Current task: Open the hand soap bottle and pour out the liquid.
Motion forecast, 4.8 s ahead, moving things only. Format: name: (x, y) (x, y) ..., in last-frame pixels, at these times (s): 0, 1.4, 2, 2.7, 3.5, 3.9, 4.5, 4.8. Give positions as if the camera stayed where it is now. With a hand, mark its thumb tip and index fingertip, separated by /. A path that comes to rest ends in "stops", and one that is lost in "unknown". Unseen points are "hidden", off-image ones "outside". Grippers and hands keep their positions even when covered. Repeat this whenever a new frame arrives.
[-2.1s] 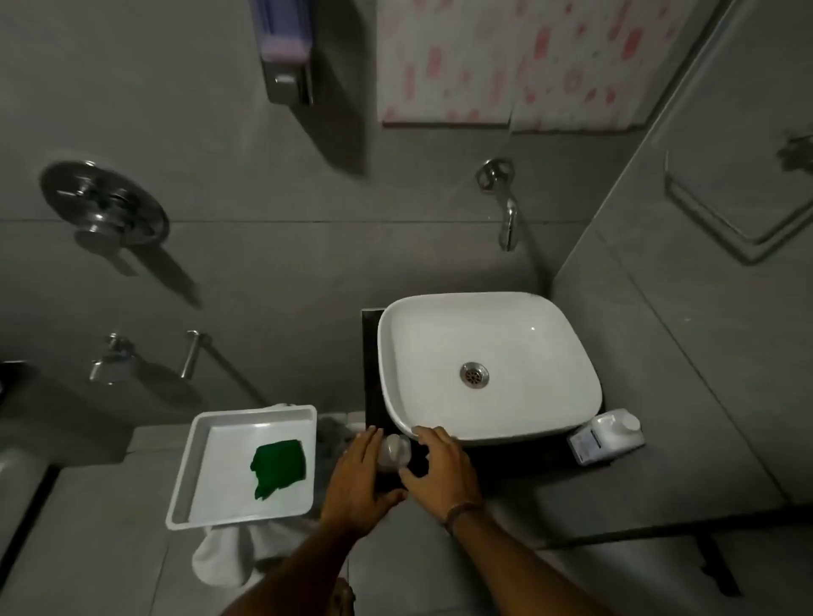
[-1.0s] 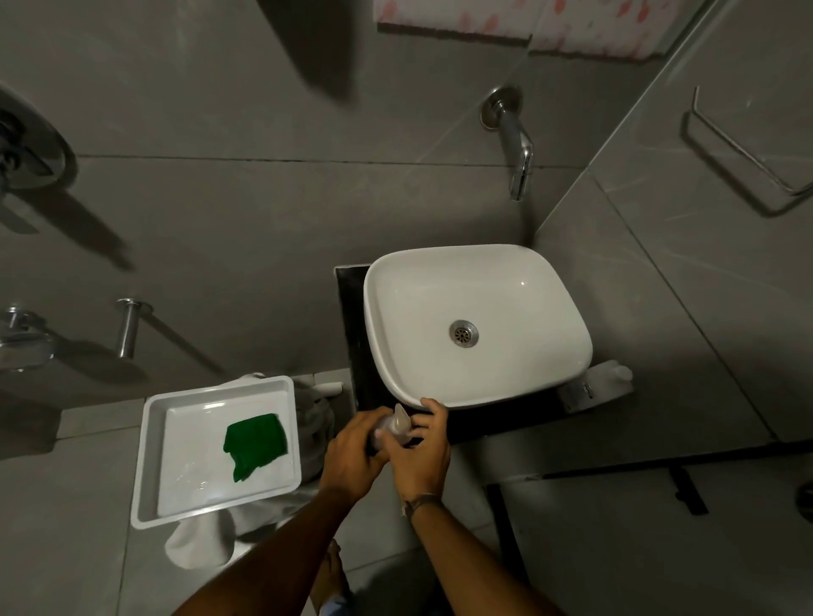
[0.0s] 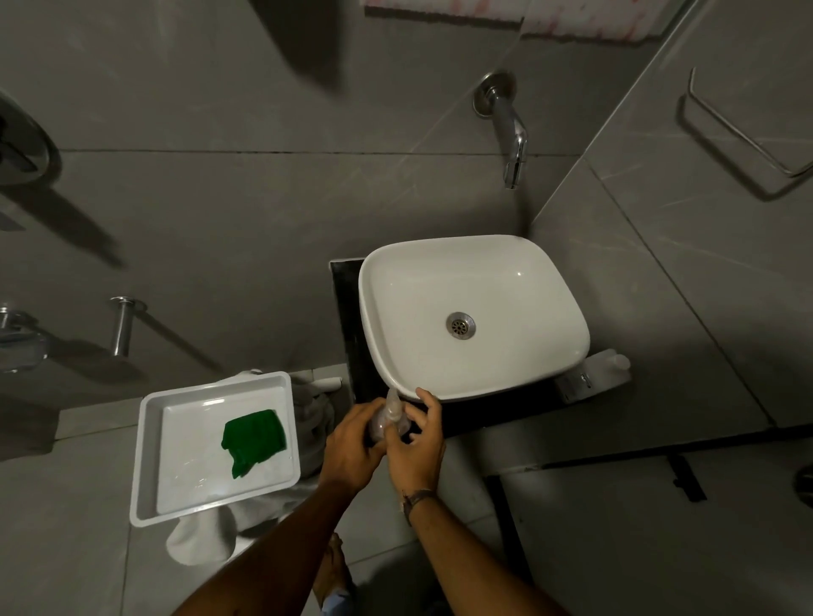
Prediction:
translucent pump head with tube: (394, 409) (458, 407) (445, 410) stops
white hand soap refill bottle: (593, 376) (593, 376) (593, 376) (607, 372) (597, 393) (583, 391) (578, 394) (585, 396)
white screw cap: (619, 363) (619, 363) (619, 363) (622, 364) (621, 371) (620, 377) (628, 381) (632, 384)
left hand: (392, 436)/(384, 403) (396, 442)/(384, 403) (478, 508)/(465, 481) (640, 386)/(608, 358) (636, 414)/(614, 377) (614, 417)/(595, 378) (613, 413)/(588, 380) (623, 417)/(595, 374)
right hand: (385, 420)/(417, 389) (461, 408)/(459, 414) (513, 430)/(524, 431) (633, 410)/(652, 397) (615, 365)/(636, 365) (603, 407)/(605, 349) (600, 379)/(602, 347) (606, 380)/(608, 354)

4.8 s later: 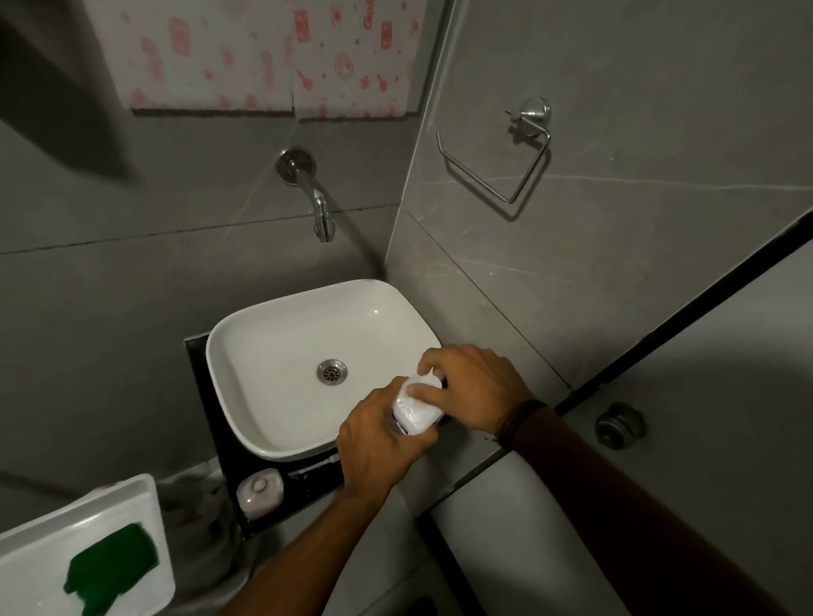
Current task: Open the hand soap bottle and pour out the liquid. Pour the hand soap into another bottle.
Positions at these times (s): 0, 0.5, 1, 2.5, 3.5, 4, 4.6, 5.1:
small clear soap dispenser bottle: (260, 493) (260, 493) (260, 493) (260, 493) (233, 493) (82, 416) (45, 403) (51, 406)
white hand soap refill bottle: (415, 408) (421, 407) (431, 409) (375, 454) (322, 425) (190, 322) (168, 287) (177, 282)
white screw cap: (434, 386) (437, 387) (467, 358) (400, 429) stops
left hand: (438, 417)/(413, 386) (446, 418)/(422, 390) (455, 422)/(431, 389) (402, 467)/(374, 425) (255, 511)/(227, 472) (111, 428)/(54, 375) (68, 420)/(14, 362) (78, 422)/(25, 364)
right hand: (411, 389)/(416, 366) (423, 411)/(426, 371) (457, 374)/(467, 338) (393, 499)/(396, 425) (281, 442)/(328, 384) (157, 361)/(135, 287) (129, 327)/(72, 274) (144, 323)/(77, 275)

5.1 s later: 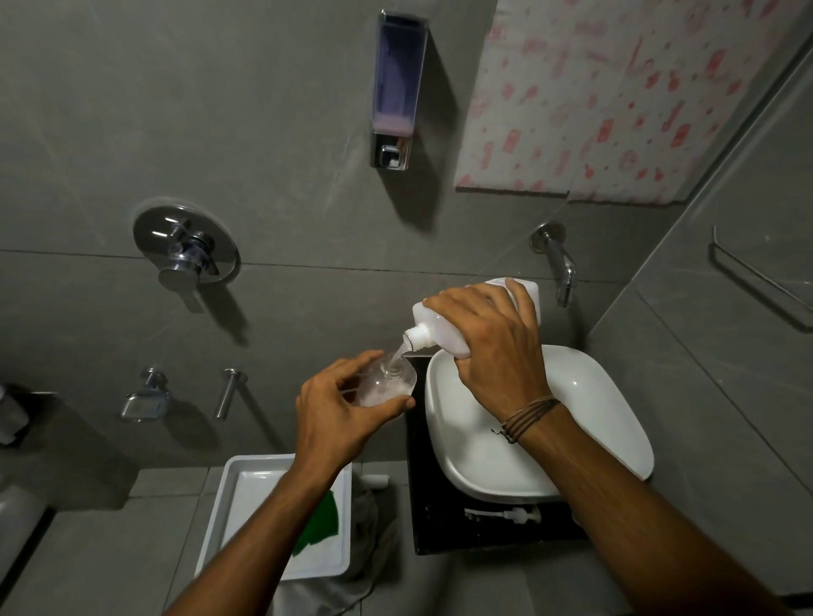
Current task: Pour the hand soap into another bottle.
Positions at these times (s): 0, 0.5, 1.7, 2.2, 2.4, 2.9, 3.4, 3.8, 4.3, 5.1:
small clear soap dispenser bottle: (384, 382) (386, 388) (386, 393) (386, 392) (387, 392) (386, 392) (388, 393) (414, 402) (544, 499) (613, 507)
white hand soap refill bottle: (473, 318) (480, 319) (488, 316) (489, 311) (489, 310) (488, 311) (486, 316) (476, 380) (645, 527) (668, 497)
left hand: (414, 401)/(384, 350) (416, 408)/(387, 355) (414, 411)/(386, 361) (414, 410)/(385, 360) (414, 411)/(386, 362) (415, 409)/(388, 360) (414, 411)/(388, 361) (440, 425)/(418, 375) (566, 543)/(548, 478) (644, 562)/(601, 489)
right hand: (456, 343)/(437, 300) (467, 344)/(442, 303) (470, 345)/(448, 304) (472, 341)/(447, 302) (474, 338)/(449, 301) (476, 337)/(445, 303) (470, 341)/(445, 308) (464, 404)/(480, 349) (627, 520)/(668, 512) (660, 505)/(705, 506)

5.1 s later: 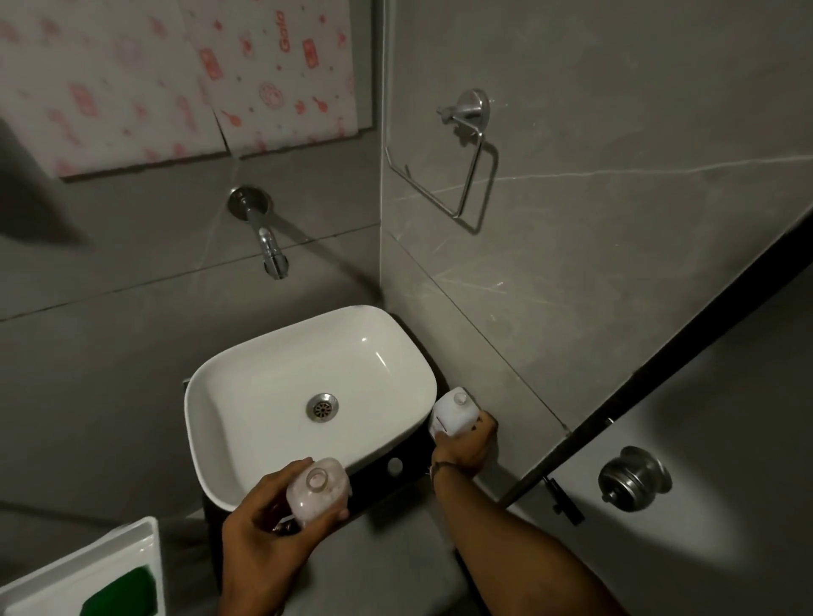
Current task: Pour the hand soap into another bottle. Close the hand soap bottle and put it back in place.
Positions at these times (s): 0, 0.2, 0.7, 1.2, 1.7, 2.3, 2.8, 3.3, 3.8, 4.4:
small clear soap dispenser bottle: (316, 492) (290, 510) (174, 597) outside (65, 584) (37, 610) outside outside outside outside
translucent pump head with tube: (334, 497) (334, 497) (334, 497) (319, 516) (178, 459) (62, 541) (46, 572) (4, 611) outside outside
left hand: (354, 533)/(317, 472) (325, 548)/(293, 494) outside/(177, 574) outside/(70, 607) (93, 603)/(61, 549) outside/(33, 566) outside outside outside/(14, 605) outside/(19, 591)
right hand: (436, 433)/(473, 415) (436, 441)/(476, 429) (327, 504)/(330, 505) (306, 510)/(313, 516) (105, 495)/(109, 470) outside/(1, 572) outside/(5, 593) outside outside outside

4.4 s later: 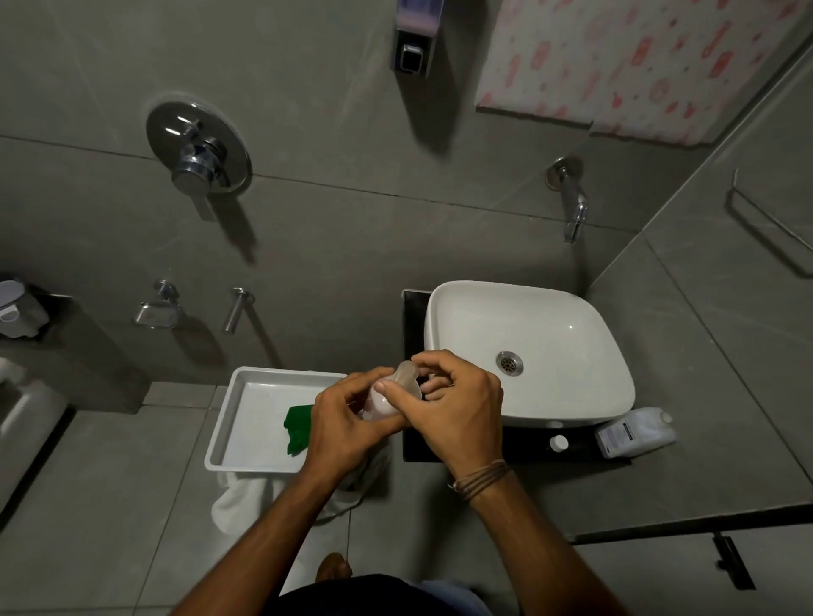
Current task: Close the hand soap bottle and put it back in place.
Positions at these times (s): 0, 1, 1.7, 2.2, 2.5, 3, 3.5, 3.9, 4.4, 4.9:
small clear soap dispenser bottle: (385, 399) (432, 432) (436, 426) stops
translucent pump head with tube: (404, 377) (446, 422) stops
white hand soap refill bottle: (634, 433) (634, 433) (634, 433) (634, 433) (636, 430) (630, 429) (645, 444) (680, 415) (681, 385) (665, 378)
white screw cap: (559, 443) (559, 443) (559, 443) (559, 443) (574, 439) (602, 431) (639, 420) (716, 381) (730, 355) (737, 340)
left hand: (408, 413)/(389, 369) (450, 452)/(438, 411) (446, 449)/(440, 404) (508, 499)/(513, 477) (579, 452)/(587, 428) (572, 462)/(583, 441) (652, 428)/(645, 411) (736, 388)/(728, 369) (765, 378)/(770, 349) (739, 344)/(746, 323)
right hand: (380, 381)/(410, 360) (441, 456)/(448, 420) (445, 448)/(453, 419) (556, 482)/(580, 467) (614, 443)/(654, 436) (608, 426)/(659, 430) (622, 448)/(662, 435) (665, 416)/(696, 404) (670, 396)/(700, 373) (637, 398)/(694, 370)

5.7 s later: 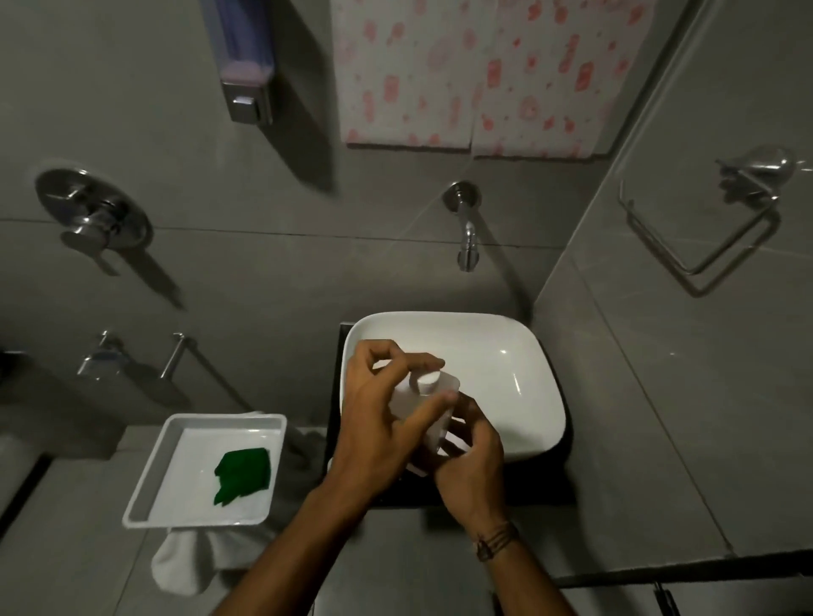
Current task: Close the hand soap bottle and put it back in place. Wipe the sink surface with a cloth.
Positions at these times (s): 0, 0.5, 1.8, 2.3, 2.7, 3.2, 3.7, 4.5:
white hand soap refill bottle: (427, 411) (256, 397) (169, 478) stops
white screw cap: (429, 381) (259, 369) (151, 467) stops
green cloth: (241, 474) (241, 474) (241, 474) (238, 471) (226, 472) (308, 580) (443, 537) (442, 496)
left hand: (442, 386)/(436, 360) (199, 389)/(219, 340) (132, 494)/(119, 474) (207, 553)/(189, 498) (198, 556)/(186, 504) (254, 599)/(242, 558) (433, 511)/(408, 455) (402, 516)/(401, 450)
right hand: (412, 440)/(431, 394) (218, 426)/(265, 376) (191, 502)/(207, 459) (231, 497)/(228, 451) (224, 482)/(221, 457) outside/(296, 573) (460, 568)/(440, 514) (438, 519)/(426, 475)

